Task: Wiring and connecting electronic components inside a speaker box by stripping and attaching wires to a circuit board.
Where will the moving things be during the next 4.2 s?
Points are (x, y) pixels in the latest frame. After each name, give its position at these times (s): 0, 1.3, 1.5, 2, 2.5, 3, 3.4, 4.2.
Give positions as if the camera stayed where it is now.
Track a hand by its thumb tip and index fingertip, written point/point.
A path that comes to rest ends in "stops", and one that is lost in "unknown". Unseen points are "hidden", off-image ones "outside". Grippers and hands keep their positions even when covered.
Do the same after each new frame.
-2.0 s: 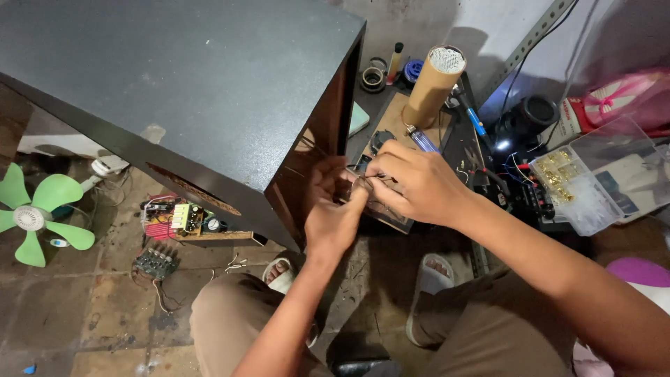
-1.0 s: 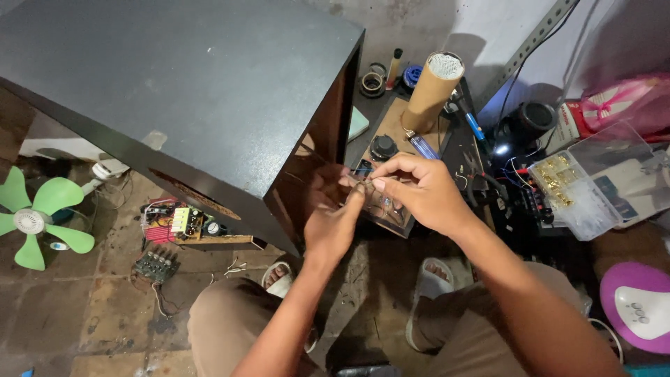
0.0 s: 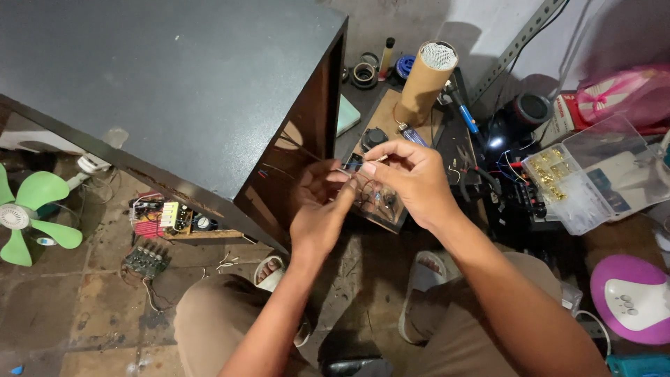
right hand: (365, 167)/(367, 154) (366, 188)/(363, 177) (367, 189)/(363, 175) (369, 186)/(362, 177) (361, 188)/(362, 176) (362, 193)/(360, 182) (363, 187)/(358, 177) (368, 165)/(363, 157)

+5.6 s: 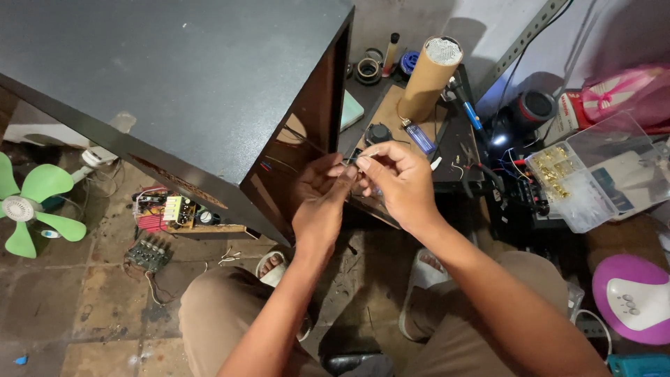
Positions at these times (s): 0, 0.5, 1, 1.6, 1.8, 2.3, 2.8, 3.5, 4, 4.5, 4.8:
grey cable with thin stripped wire ends: (348, 163) (345, 164) (351, 168) (350, 167) (351, 166) (349, 166) (347, 164) (347, 165) (351, 164) (354, 163) (361, 152)
left hand: (352, 169)/(338, 156) (349, 170)/(336, 160) (358, 174)/(348, 160) (360, 175)/(347, 156) (359, 174)/(349, 154) (361, 176)/(350, 153) (356, 174)/(344, 153) (358, 173)/(347, 155) (361, 170)/(349, 154) (357, 165)/(355, 144) (363, 163)/(360, 146)
right hand: (362, 161)/(361, 157) (362, 160)/(360, 157) (367, 159)/(368, 153) (367, 161)/(367, 153) (367, 160)/(365, 154) (364, 160)/(365, 154) (366, 163)/(366, 156) (366, 160)/(365, 155) (368, 160)/(368, 152) (367, 156)/(365, 150) (370, 146)/(365, 143)

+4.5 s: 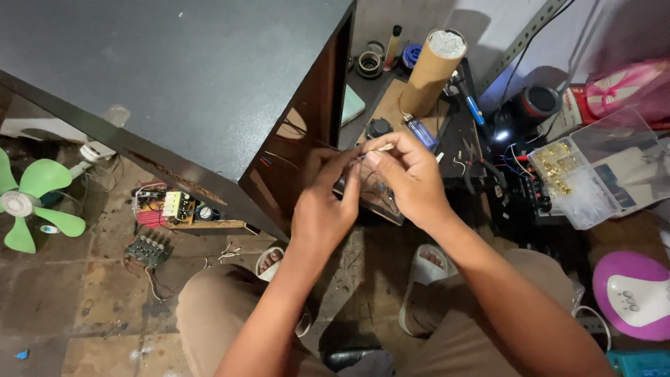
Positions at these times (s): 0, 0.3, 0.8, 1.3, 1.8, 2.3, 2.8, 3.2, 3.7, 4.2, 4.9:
grey cable with thin stripped wire ends: (357, 159) (364, 149) (365, 143) (364, 131) (366, 130) (362, 136) (362, 142) (360, 140) (353, 146) (349, 142) (346, 144)
left hand: (360, 161)/(358, 140) (366, 159)/(363, 142) (363, 160)/(363, 149) (367, 141)/(368, 136) (360, 134)/(364, 124) (364, 142)/(364, 139) (358, 146)/(359, 144) (360, 144)/(362, 135) (369, 154)/(354, 155) (364, 153)/(361, 151) (358, 157)/(359, 158)
right hand: (370, 153)/(368, 146) (373, 142)/(368, 139) (374, 143)/(371, 136) (373, 132)/(372, 125) (376, 126)/(374, 130) (372, 131)/(369, 129) (369, 136)/(367, 129) (368, 137)/(367, 134) (369, 137)/(369, 132) (380, 136)/(381, 120) (366, 151)/(361, 148)

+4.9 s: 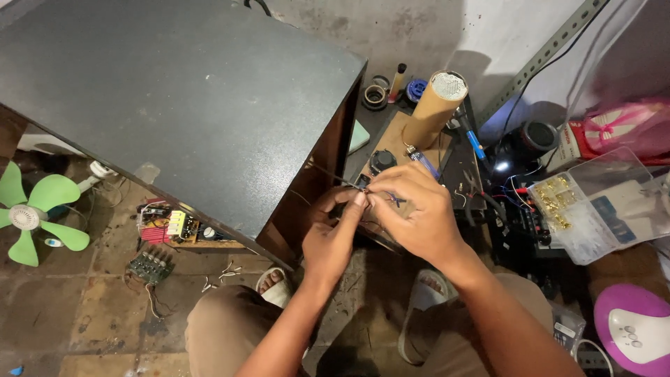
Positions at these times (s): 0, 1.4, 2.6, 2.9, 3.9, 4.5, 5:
right hand: (371, 193)/(367, 191) (371, 196)/(369, 188) (372, 206)/(368, 192) (372, 208)/(370, 193) (372, 206)/(369, 194) (367, 210)/(364, 202) (381, 197)/(372, 196)

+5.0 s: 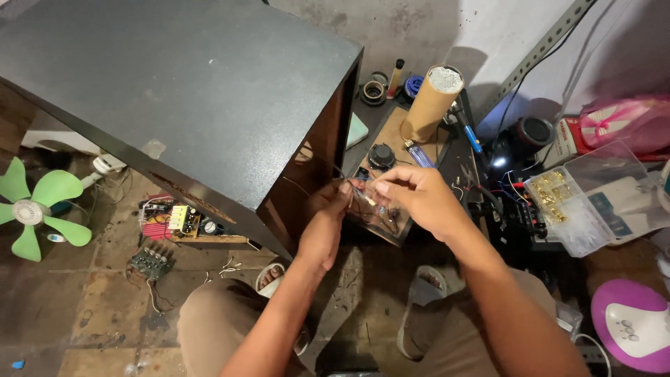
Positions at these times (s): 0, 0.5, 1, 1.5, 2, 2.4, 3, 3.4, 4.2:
left hand: (353, 183)/(365, 180) (355, 181)/(364, 175) (355, 175)/(365, 168) (354, 174)/(365, 172) (353, 177)/(361, 185) (353, 180)/(360, 187) (349, 177)/(344, 198) (351, 199)/(367, 199) (349, 195)/(366, 189)
right hand: (380, 185)/(371, 185) (373, 210)/(371, 194) (367, 199)/(374, 184) (366, 192)/(366, 182) (366, 196)/(363, 199) (364, 197)/(361, 202) (364, 208)/(364, 200) (362, 213)/(366, 204) (362, 215)/(365, 208)

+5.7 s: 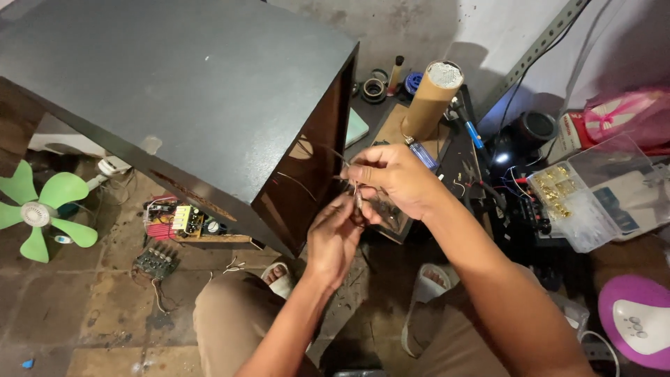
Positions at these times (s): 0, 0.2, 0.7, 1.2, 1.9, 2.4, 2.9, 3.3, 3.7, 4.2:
left hand: (348, 197)/(372, 195) (348, 196)/(369, 197) (346, 193)/(363, 188) (349, 192)/(361, 189) (349, 193)/(356, 188) (351, 192)/(360, 194) (348, 191)/(354, 190) (357, 193)/(360, 192) stops
right hand: (344, 170)/(350, 177) (348, 171)/(351, 177) (343, 176)/(347, 177) (343, 176)/(347, 178) (347, 176)/(346, 177) (358, 193)/(356, 188) (361, 191)/(362, 192) (364, 196)/(363, 191) (362, 196)/(358, 190) (361, 191)/(357, 189)

